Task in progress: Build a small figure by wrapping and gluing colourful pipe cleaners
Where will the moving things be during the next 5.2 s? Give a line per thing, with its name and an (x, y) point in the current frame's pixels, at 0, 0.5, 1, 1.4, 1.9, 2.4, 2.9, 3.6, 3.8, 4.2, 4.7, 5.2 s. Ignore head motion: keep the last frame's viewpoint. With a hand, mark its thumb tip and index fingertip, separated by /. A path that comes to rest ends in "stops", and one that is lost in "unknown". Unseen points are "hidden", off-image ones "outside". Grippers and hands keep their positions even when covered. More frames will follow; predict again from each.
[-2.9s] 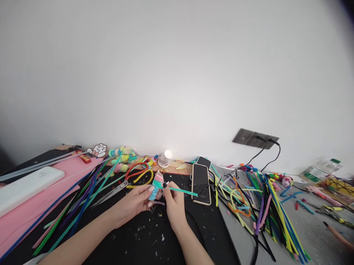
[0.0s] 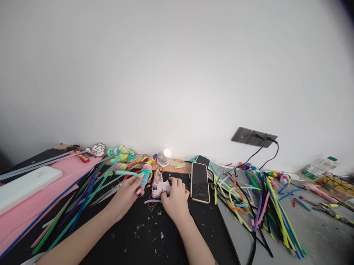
pink, teal and blue pipe cleaner figure: (145, 176) (143, 175) (142, 176) (142, 176) (142, 176) (141, 175) (139, 175) (153, 182) (152, 183) (153, 185) (154, 185) (156, 185)
pink hot glue gun: (160, 186) (166, 178) (160, 184) (161, 183) (161, 183) (162, 182) (163, 181) (159, 180) stops
left hand: (146, 175)/(144, 183) (143, 174)/(141, 180) (143, 173)/(140, 179) (143, 173)/(139, 179) (142, 173)/(140, 179) (142, 173)/(140, 178) (142, 172)/(140, 178) (153, 181)/(154, 184) (151, 180)/(152, 186) (152, 182)/(155, 188) (152, 183)/(156, 187) (154, 187)/(158, 190)
right hand: (168, 193)/(168, 180) (168, 186)/(167, 176) (159, 190)/(158, 190) (159, 190)/(159, 192) (160, 189)/(158, 190) (160, 187)/(158, 190) (166, 188)/(165, 182) (164, 187)/(164, 198) (165, 183)/(164, 195) stops

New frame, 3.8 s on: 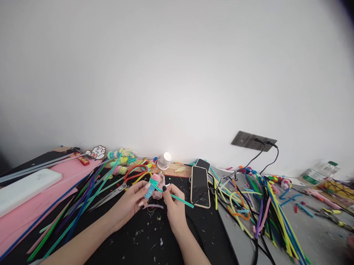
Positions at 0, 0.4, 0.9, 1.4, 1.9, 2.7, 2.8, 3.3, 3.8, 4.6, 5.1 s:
pink, teal and blue pipe cleaner figure: (152, 187) (153, 189) (153, 189) (156, 189) (156, 190) (154, 190) (153, 191) (152, 189) (152, 190) (151, 186) (144, 180)
left hand: (151, 183)/(152, 190) (152, 186)/(155, 192) (152, 187)/(156, 191) (153, 191)/(158, 194) (155, 191)/(160, 192) (156, 194)/(160, 196) (156, 194)/(159, 198) (156, 193)/(158, 197) (154, 189)/(158, 195) (153, 189)/(153, 194) (146, 180)/(148, 185)
right hand: (165, 187)/(164, 200) (165, 185)/(165, 199) (164, 186)/(164, 198) (164, 186)/(165, 198) (163, 185)/(164, 196) (163, 186)/(163, 196) (163, 186)/(164, 197) (162, 186)/(163, 197) (163, 186)/(163, 197) (156, 201)/(155, 210) (167, 198)/(166, 186)

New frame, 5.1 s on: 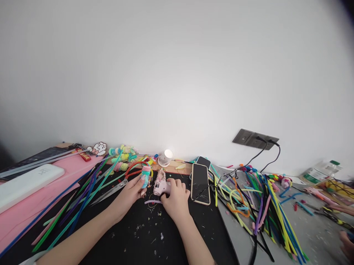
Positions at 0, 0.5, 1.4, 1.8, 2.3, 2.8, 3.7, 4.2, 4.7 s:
pink, teal and blue pipe cleaner figure: (145, 177) (144, 175) (144, 175) (144, 175) (143, 173) (144, 174) (152, 182) stops
left hand: (147, 176)/(149, 182) (143, 173)/(142, 177) (144, 173)/(142, 179) (143, 173)/(141, 178) (142, 171)/(139, 178) (146, 174)/(143, 176) (150, 180)/(151, 185) (151, 182)/(153, 185) (154, 187)/(155, 188)
right hand: (168, 195)/(167, 183) (164, 188)/(163, 185) (162, 190)/(163, 193) (162, 188)/(164, 194) (164, 188)/(164, 189) (163, 195)/(164, 180) (168, 181)/(167, 194) stops

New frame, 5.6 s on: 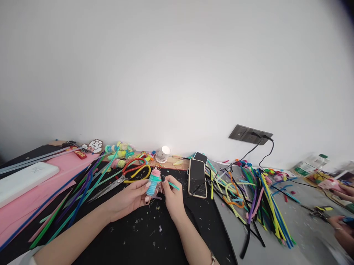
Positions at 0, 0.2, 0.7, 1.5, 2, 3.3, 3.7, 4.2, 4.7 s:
pink, teal and blue pipe cleaner figure: (153, 182) (153, 182) (153, 183) (151, 180) (149, 178) (143, 170) stops
pink hot glue gun: (159, 186) (159, 186) (159, 186) (159, 186) (159, 186) (165, 177) stops
left hand: (152, 183)/(157, 184) (152, 183)/(155, 183) (152, 184)/(154, 182) (152, 182)/(154, 182) (152, 180)/(153, 178) (141, 172)/(138, 172) stops
right hand: (163, 177)/(162, 189) (163, 177)/(162, 189) (164, 178)/(160, 188) (163, 178)/(161, 189) (162, 183)/(159, 192) (162, 182)/(161, 181) (159, 184)/(156, 182) (159, 183)/(155, 182) (160, 183)/(156, 178)

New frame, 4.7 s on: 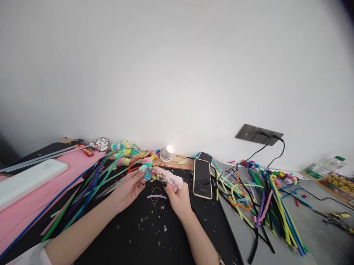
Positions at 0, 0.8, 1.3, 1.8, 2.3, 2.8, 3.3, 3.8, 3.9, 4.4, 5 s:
pink, teal and blue pipe cleaner figure: (148, 169) (147, 169) (147, 169) (146, 168) (155, 175) (154, 178) (155, 182) (156, 179) stops
left hand: (147, 171)/(143, 172) (146, 170)/(142, 171) (146, 170)/(141, 171) (146, 169)/(143, 172) (157, 178)/(150, 179) (154, 176)/(152, 181) (154, 178)/(156, 185) (155, 178)/(156, 181) (156, 181)/(157, 181) stops
right hand: (165, 183)/(161, 178) (166, 182)/(162, 174) (166, 182)/(163, 181) (171, 186)/(173, 177) (167, 185)/(169, 190) stops

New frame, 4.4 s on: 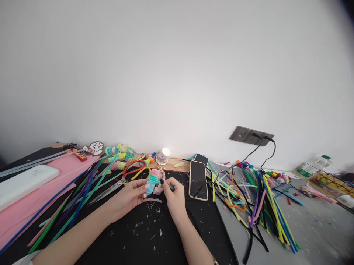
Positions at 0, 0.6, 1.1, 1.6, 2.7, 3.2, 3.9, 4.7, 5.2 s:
pink, teal and blue pipe cleaner figure: (152, 182) (153, 183) (152, 181) (150, 181) (150, 182) (150, 182) (148, 179) (144, 175) (141, 173)
pink hot glue gun: (159, 183) (159, 183) (159, 183) (159, 183) (159, 183) (159, 183) (159, 183) (161, 183) (170, 176)
left hand: (152, 184)/(153, 184) (151, 186)/(153, 186) (151, 184)/(154, 183) (152, 186)/(153, 180) (152, 185)/(158, 185) (152, 184)/(155, 190) (151, 180)/(151, 188) (146, 177)/(150, 177) (142, 171)/(144, 178)
right hand: (164, 181)/(164, 190) (163, 181)/(163, 191) (164, 181)/(163, 190) (161, 183)/(161, 191) (162, 183)/(161, 191) (163, 182)/(162, 191) (160, 186)/(158, 195) (168, 193)/(167, 180) (165, 181)/(164, 178)

